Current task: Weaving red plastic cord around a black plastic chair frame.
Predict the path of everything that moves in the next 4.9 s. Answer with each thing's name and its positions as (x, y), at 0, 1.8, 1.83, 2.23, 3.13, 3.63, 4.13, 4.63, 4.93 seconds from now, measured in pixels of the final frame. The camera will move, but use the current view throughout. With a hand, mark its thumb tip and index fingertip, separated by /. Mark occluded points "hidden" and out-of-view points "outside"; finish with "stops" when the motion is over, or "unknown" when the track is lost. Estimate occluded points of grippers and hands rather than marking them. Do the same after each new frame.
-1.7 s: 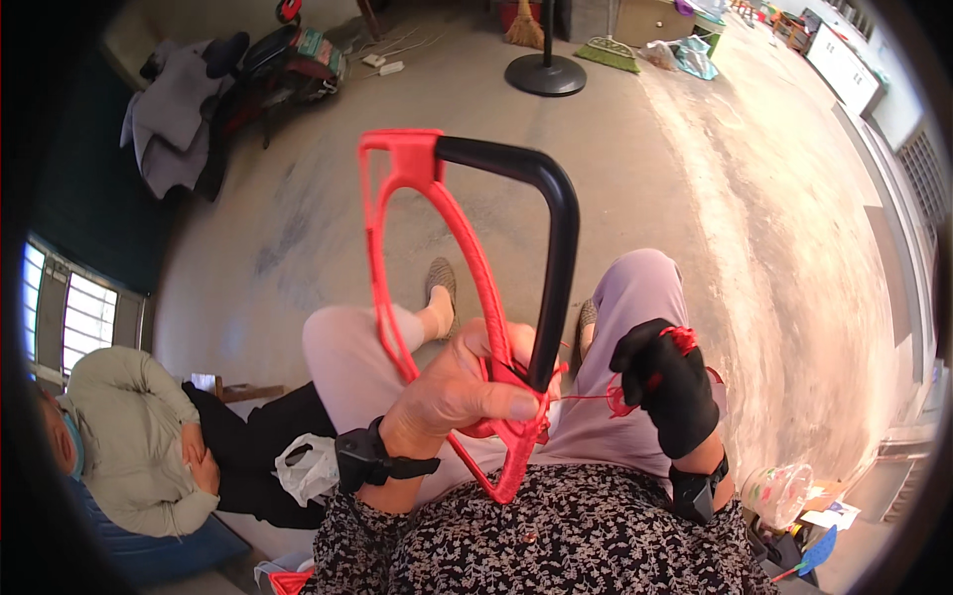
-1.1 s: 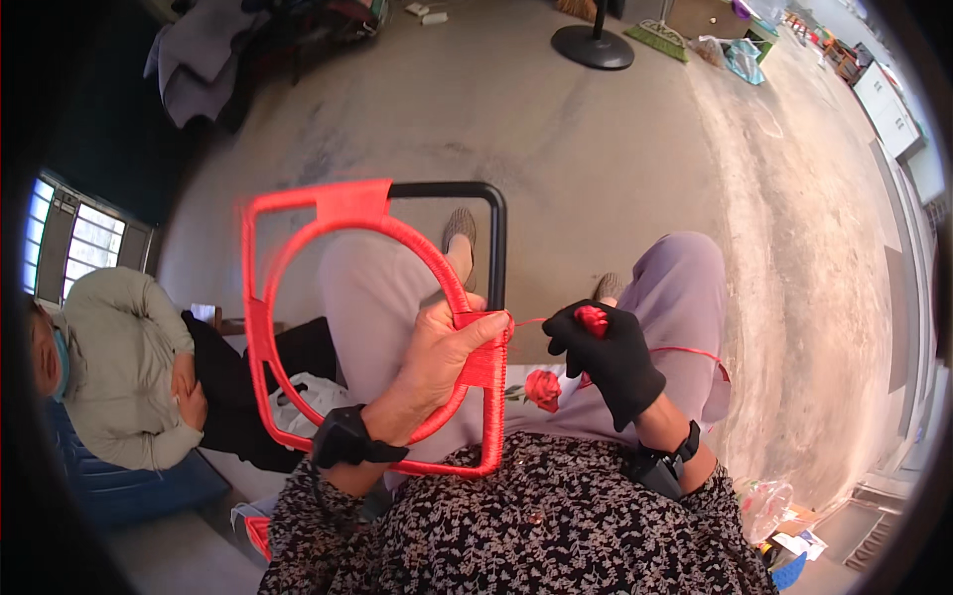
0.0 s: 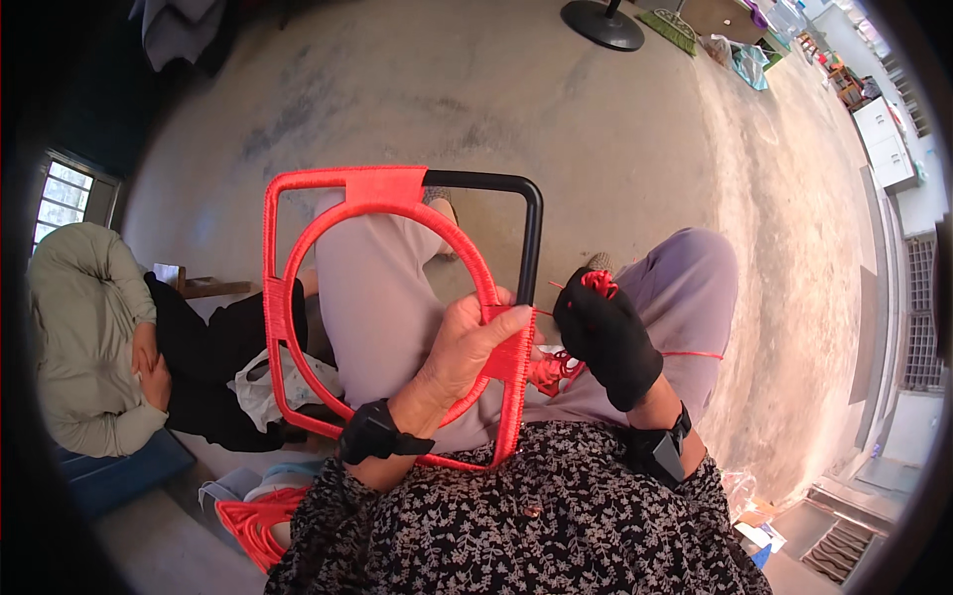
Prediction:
red and black square frame with inner ring: (392, 315) (386, 315) (386, 314) (388, 313) (393, 305) (391, 302) (396, 301) (401, 300) (410, 297)
small bundle of red plastic cord: (593, 295) (585, 319) (583, 319) (710, 241) (629, 291) (567, 297) (571, 285) (604, 286) (559, 264)
left hand: (520, 309)/(516, 303) (474, 294)/(481, 295) (474, 292)/(483, 294) (484, 303)/(493, 275) (506, 285)/(511, 276) (508, 285)/(511, 278) (516, 284)/(522, 277) (521, 289)/(528, 279) (532, 284)/(536, 282)
right hand: (564, 315)/(561, 304) (588, 330)/(594, 313) (592, 328)/(598, 311) (738, 242)/(724, 231) (608, 285)/(597, 278) (539, 307)/(537, 301) (543, 292)/(547, 294) (585, 289)/(580, 279) (563, 253)/(554, 243)

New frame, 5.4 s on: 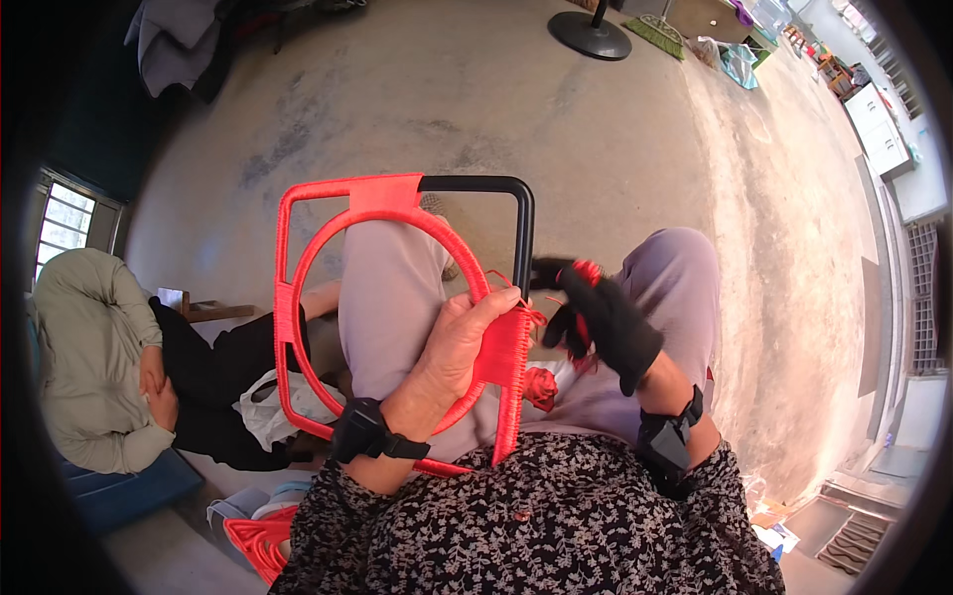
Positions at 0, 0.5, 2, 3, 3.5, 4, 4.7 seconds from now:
small bundle of red plastic cord: (585, 300) (594, 310) (565, 301) (629, 293) (639, 300) (628, 321) (636, 320)
left hand: (508, 292)/(521, 304) (513, 292)/(521, 301) (483, 307)/(500, 310) (515, 318)/(521, 317) (510, 307)/(531, 314) (511, 314)/(506, 316) (513, 313)/(506, 316)
right hand: (567, 271)/(542, 271) (605, 259)/(578, 275) (532, 307)/(539, 312) (608, 288)/(607, 279) (627, 274)/(624, 285) (613, 300)/(613, 316) (613, 308)/(615, 321)

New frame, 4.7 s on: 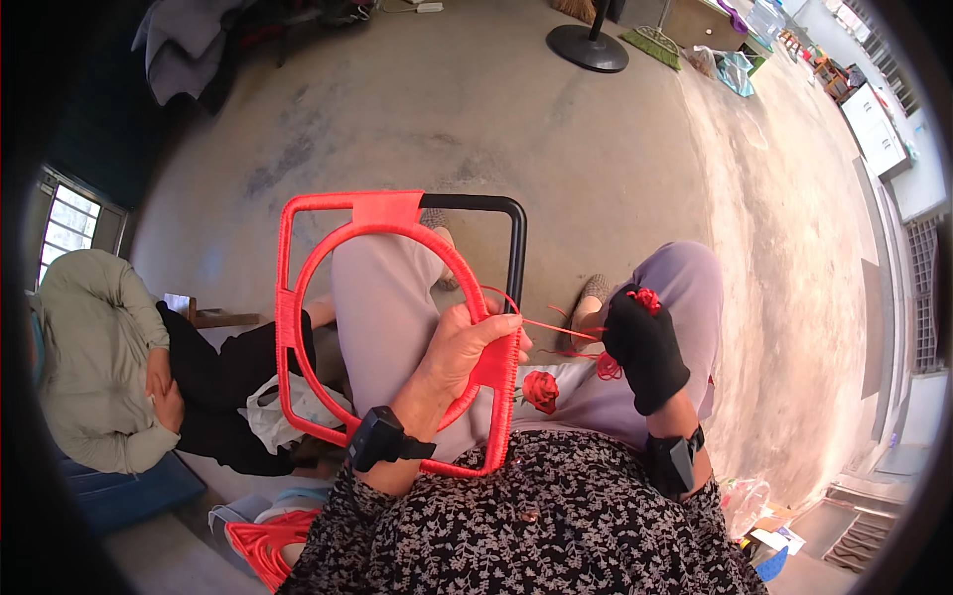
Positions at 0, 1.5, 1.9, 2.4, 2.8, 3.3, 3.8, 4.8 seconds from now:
small bundle of red plastic cord: (633, 321) (597, 290) (579, 320) (583, 323) (639, 282) (515, 269) (535, 268) (738, 370)
left hand: (515, 317)/(508, 319) (504, 315)/(504, 326) (511, 324)/(504, 321) (522, 331)/(517, 330) (517, 321)/(521, 329) (483, 289)/(523, 314) (499, 293)/(532, 325) (513, 324)/(511, 322)
right hand: (610, 310)/(613, 323) (572, 275)/(572, 281) (556, 313)/(546, 327) (574, 300)/(588, 315) (624, 274)/(642, 242) (509, 274)/(479, 241) (537, 306)/(532, 298) (739, 342)/(726, 334)

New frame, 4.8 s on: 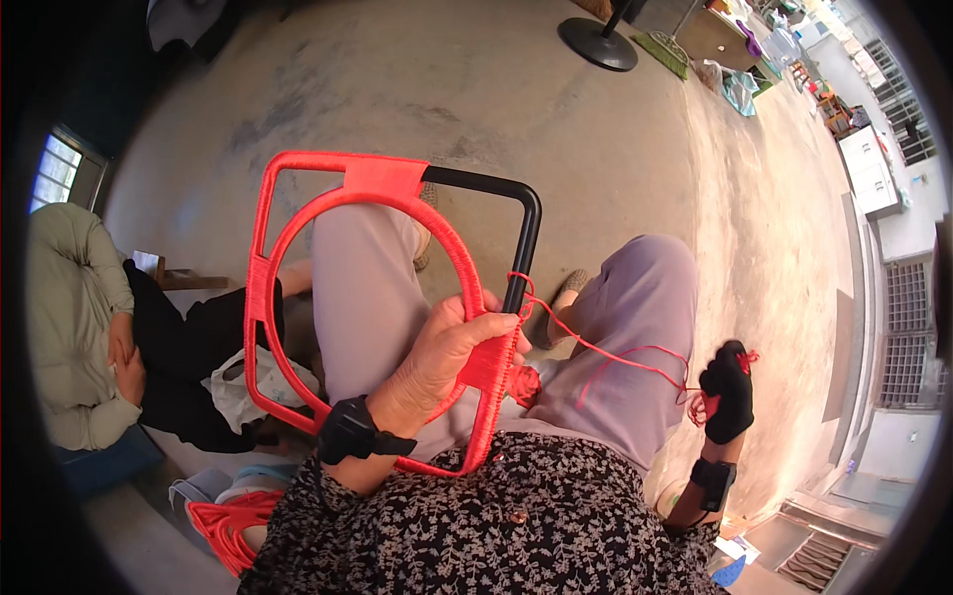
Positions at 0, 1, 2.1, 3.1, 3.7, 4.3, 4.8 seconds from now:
red and black square frame with inner ring: (380, 308) (379, 307) (382, 308) (381, 308) (385, 307) (352, 301) (330, 288)
small bundle of red plastic cord: (721, 387) (556, 334) (617, 272) (576, 344) (624, 355) (623, 352) (424, 559)
left hand: (512, 318)/(508, 315) (506, 302)/(514, 317) (502, 300)/(513, 322) (503, 303)/(505, 312) (507, 304)/(512, 315) (414, 275)/(438, 284) (323, 290)/(340, 303)
right hand: (725, 360)/(714, 350) (540, 334)/(534, 308) (587, 254)/(583, 255) (550, 348)/(547, 350) (644, 325)/(618, 355) (582, 380)/(561, 388) (404, 536)/(358, 539)

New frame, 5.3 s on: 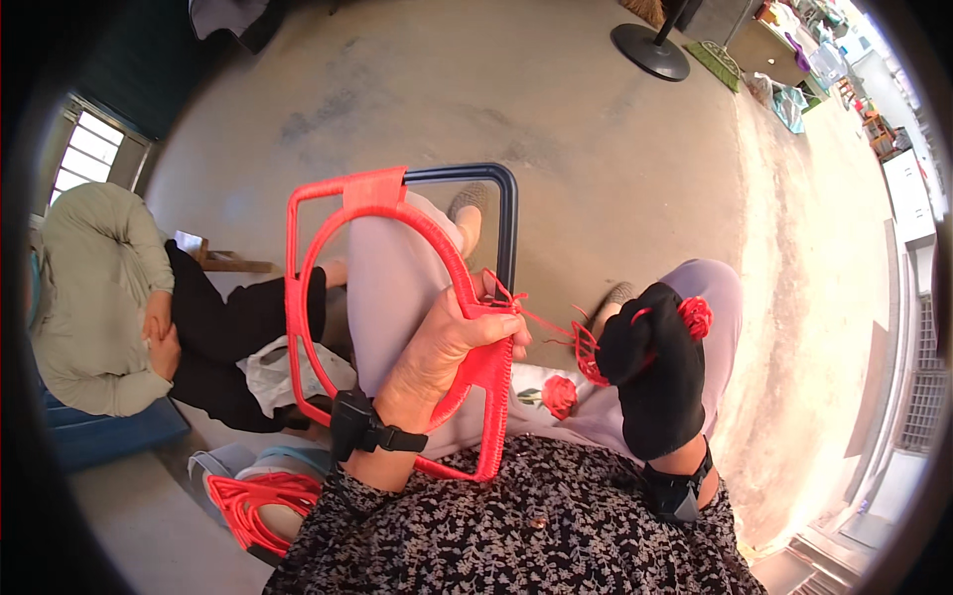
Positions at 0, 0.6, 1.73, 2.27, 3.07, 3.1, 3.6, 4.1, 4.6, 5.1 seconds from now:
small bundle of red plastic cord: (649, 333) (656, 344) (580, 346) (555, 361) (588, 330) (587, 328) (595, 333) (575, 319) (591, 322) (552, 400)
left hand: (513, 317)/(505, 301) (535, 330)/(519, 314) (542, 331)/(525, 314) (539, 332)/(524, 315) (531, 331)/(516, 314) (531, 331)/(516, 315) (530, 332)/(515, 315) (530, 337)/(514, 323) (521, 317)/(509, 315) (522, 317)/(515, 314)
right hand: (652, 304)/(638, 337) (664, 299)/(646, 310) (568, 345)/(560, 322) (568, 347)/(547, 320) (556, 332)/(559, 315) (556, 331)/(557, 315) (563, 322)/(560, 318) (532, 327)/(556, 313) (558, 320)/(560, 314) (528, 366)/(527, 345)

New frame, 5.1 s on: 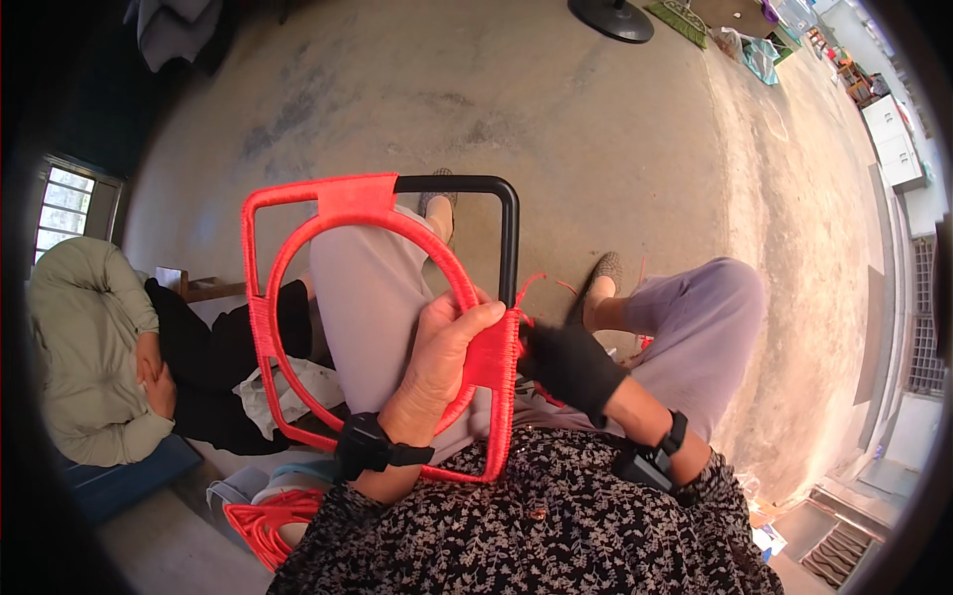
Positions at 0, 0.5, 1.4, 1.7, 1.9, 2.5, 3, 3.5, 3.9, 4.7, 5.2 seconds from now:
small bundle of red plastic cord: (545, 387) (486, 278) (711, 314) (731, 321) (611, 294) (551, 341) (589, 292) (559, 277) (612, 296) (630, 327) (680, 334)
right hand: (514, 355)/(512, 333) (492, 271)/(484, 208) (718, 308)/(714, 291) (730, 305)/(719, 284) (592, 299)/(584, 280) (537, 353)/(536, 334) (563, 302)/(557, 279) (566, 278)/(579, 270) (582, 306)/(577, 292) (618, 343)/(622, 338) (683, 316)/(667, 298)

